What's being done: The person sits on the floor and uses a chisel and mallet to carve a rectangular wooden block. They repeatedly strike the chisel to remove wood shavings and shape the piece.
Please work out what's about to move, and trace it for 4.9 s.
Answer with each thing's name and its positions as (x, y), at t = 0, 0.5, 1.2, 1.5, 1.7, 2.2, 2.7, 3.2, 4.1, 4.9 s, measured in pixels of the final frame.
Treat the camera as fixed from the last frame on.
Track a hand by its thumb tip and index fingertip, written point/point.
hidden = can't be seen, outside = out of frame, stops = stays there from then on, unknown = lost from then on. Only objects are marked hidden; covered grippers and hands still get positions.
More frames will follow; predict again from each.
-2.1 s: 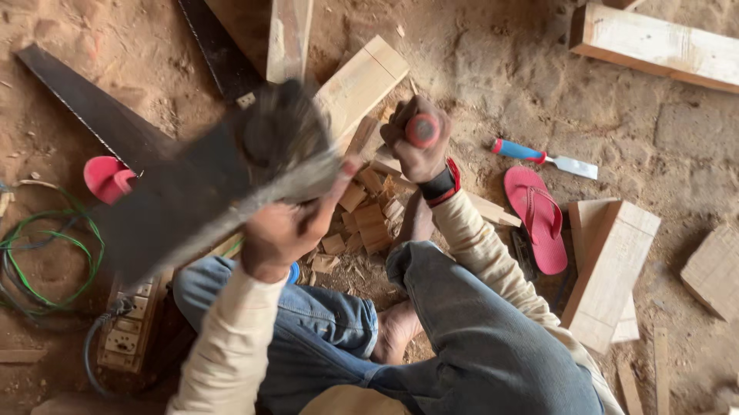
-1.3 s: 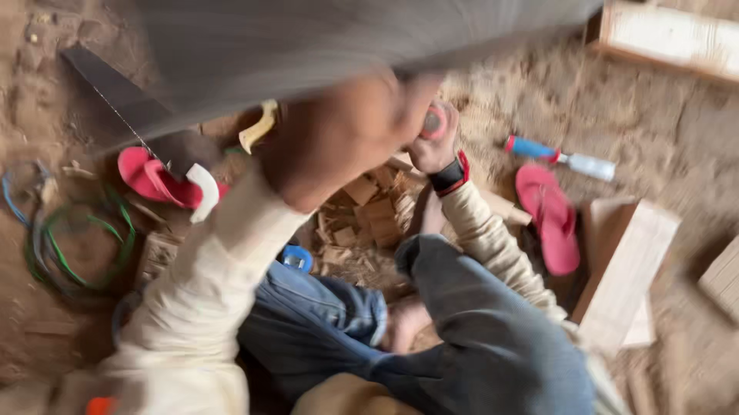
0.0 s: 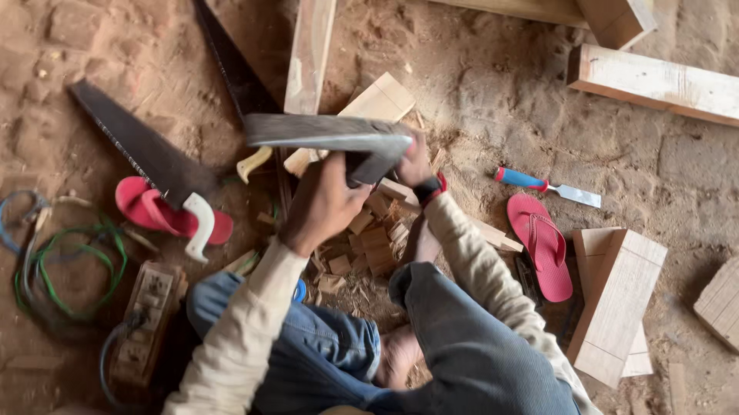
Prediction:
steel adze hammer with dark handle: (341, 138) (271, 230) (281, 238) (285, 235) (290, 232) (369, 124) (386, 129) (381, 144) (264, 225) (269, 236)
wide chisel with red-brown handle: (409, 150) (413, 112) (416, 134) (434, 146) (426, 147) (427, 162) (421, 170) (419, 170) (416, 170) (443, 137)
left hand: (371, 183)/(355, 144) (351, 207)/(335, 187) (355, 219)/(362, 207) (359, 221)/(363, 204) (361, 220)/(362, 197) (385, 167)/(384, 126) (395, 160)/(391, 135) (389, 165)/(380, 150) (348, 201)/(342, 196) (356, 213)/(350, 208)
right hand: (383, 153)/(383, 145) (386, 95)/(403, 102) (386, 125)/(406, 128) (406, 133)/(425, 139) (397, 142)/(418, 145) (402, 174)/(405, 134) (401, 176)/(398, 146) (393, 181)/(401, 152) (401, 180)/(406, 154) (417, 138)/(427, 141)

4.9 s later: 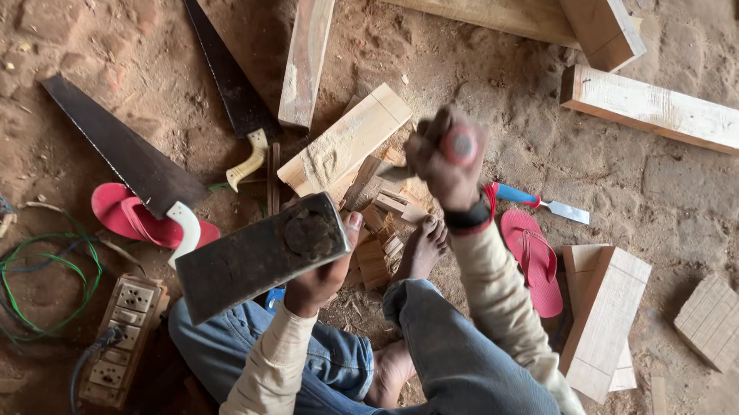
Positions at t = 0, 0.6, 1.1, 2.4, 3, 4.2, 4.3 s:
steel adze hammer with dark handle: (270, 254) (251, 273) (393, 155) (248, 257) (234, 286) (248, 250) (253, 238)
wide chisel with red-brown handle: (445, 152) (417, 176) hidden (467, 157) stops
notched wooden block workpiece: (421, 213) (421, 213) (421, 213) (421, 213) (449, 209) (436, 210) (437, 210)
left hand: (359, 228)/(354, 224) (335, 223)/(328, 229) (391, 187)/(391, 155) (341, 227)/(329, 233) (326, 235)/(314, 243) (346, 241)/(339, 246) (354, 251)/(347, 249)
right hand: (419, 153)/(429, 156) (402, 183)/(409, 175) (393, 185)/(394, 168) (461, 162)/(475, 152) (387, 186)/(399, 159) (407, 215)/(436, 202) (407, 220)/(434, 202)

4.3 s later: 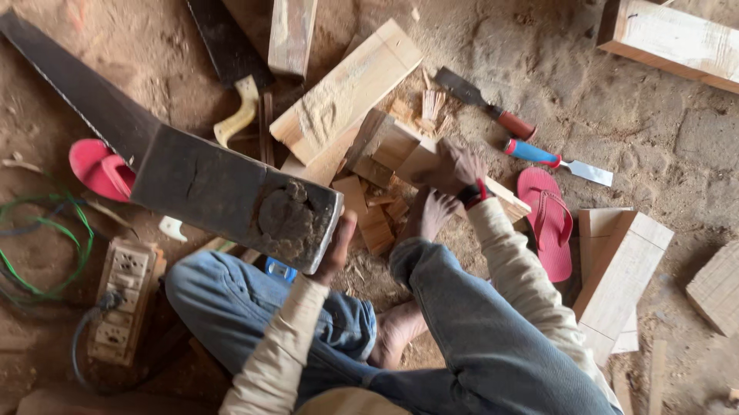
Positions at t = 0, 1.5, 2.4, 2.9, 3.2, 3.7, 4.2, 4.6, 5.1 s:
steel adze hammer with dark handle: (245, 202) (400, 93) (400, 140) (404, 138) (425, 87) (397, 113) (397, 144) (421, 64) (400, 133)
notched wooden block workpiece: (448, 173) (455, 176) (462, 176) (460, 181) (460, 179) (460, 175) (461, 178) stops
left hand: (355, 215)/(348, 213) (368, 178)/(365, 182) (385, 184)/(381, 193) (392, 181)/(375, 173) (395, 164)/(393, 165) (376, 168)/(375, 180) (379, 182)/(369, 180) (375, 145)/(371, 153) (370, 181)/(371, 197)

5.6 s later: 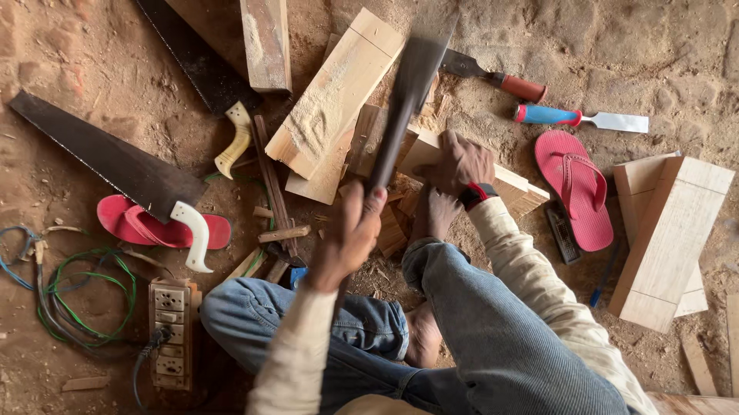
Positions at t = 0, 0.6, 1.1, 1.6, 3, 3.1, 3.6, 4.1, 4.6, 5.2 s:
steel adze hammer with dark handle: (395, 129) (397, 104) (402, 73) (373, 95) (407, 78) (395, 102) (374, 76) (351, 102) (379, 167) (388, 170)
left hand: (383, 179)/(389, 195) (375, 187)/(378, 183) (371, 178)/(369, 176) (354, 182)/(355, 185) (366, 185)/(366, 176) (367, 186)/(367, 188) (341, 170)/(346, 167) (334, 169)/(345, 181) (364, 211)/(356, 215) (375, 207)/(371, 216)
right hand: (415, 172)/(447, 148) (414, 172)/(447, 151) (415, 172)/(447, 149) (414, 171)/(447, 146) (414, 172)/(447, 150) (415, 173)/(448, 151) (415, 172)/(449, 151) (416, 173)/(446, 150) (430, 162)/(449, 142) (423, 167)/(449, 139)

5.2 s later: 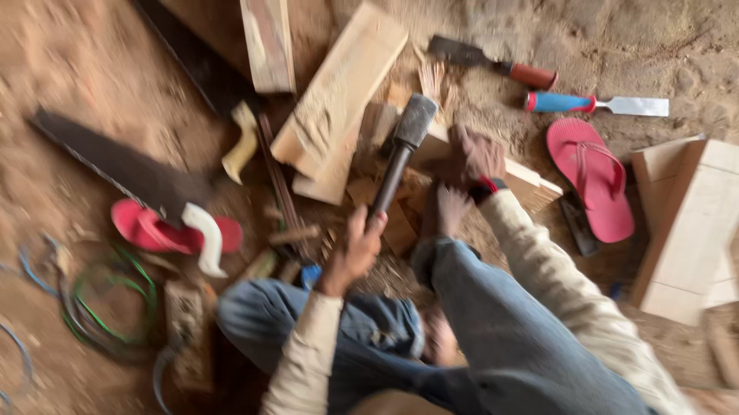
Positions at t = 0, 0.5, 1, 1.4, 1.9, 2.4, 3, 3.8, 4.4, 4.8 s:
steel adze hammer with dark handle: (396, 165) (393, 137) (380, 86) (380, 170) (370, 174) (375, 165) (376, 170) (366, 173) (354, 170) (365, 120)
notched wooden block workpiece: (476, 161) (475, 163) (471, 160) (472, 153) (470, 148) (469, 143) (480, 141) (479, 155) (470, 154) (470, 156)
left hand: (385, 203)/(381, 213) (378, 191)/(376, 203) (359, 177)/(366, 186) (370, 223)/(371, 234) (362, 219)/(366, 229) (366, 213)/(366, 228) (370, 214)/(370, 227) (359, 220)/(362, 228) (357, 215)/(359, 223) (357, 199)/(370, 195)
right hand: (432, 161)/(458, 131) (423, 167)/(456, 143) (424, 168)/(456, 143) (428, 156)/(452, 123) (425, 131)/(440, 107) (416, 105)/(421, 93) (445, 132)/(459, 90) (427, 160)/(453, 139) (422, 165)/(451, 133) (421, 163)/(454, 140)

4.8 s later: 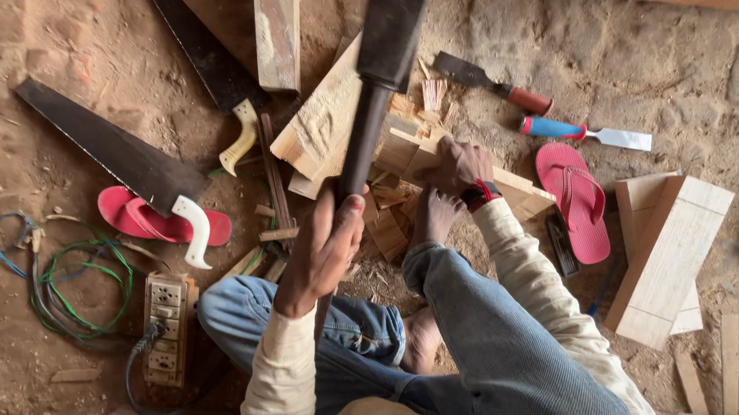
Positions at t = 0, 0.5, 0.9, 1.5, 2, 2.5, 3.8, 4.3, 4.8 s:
steel adze hammer with dark handle: (366, 129) (393, 102) (390, 113) (384, 108) (384, 150) (385, 166) (378, 164) (391, 151) (397, 97)
left hand: (352, 206)/(364, 203) (368, 194)/(374, 189) (373, 178)/(376, 188) (369, 174)/(372, 177) (382, 191)/(383, 188) (378, 191)/(380, 197) (370, 198)/(373, 205) (375, 193)/(380, 199) (365, 182)/(373, 186)

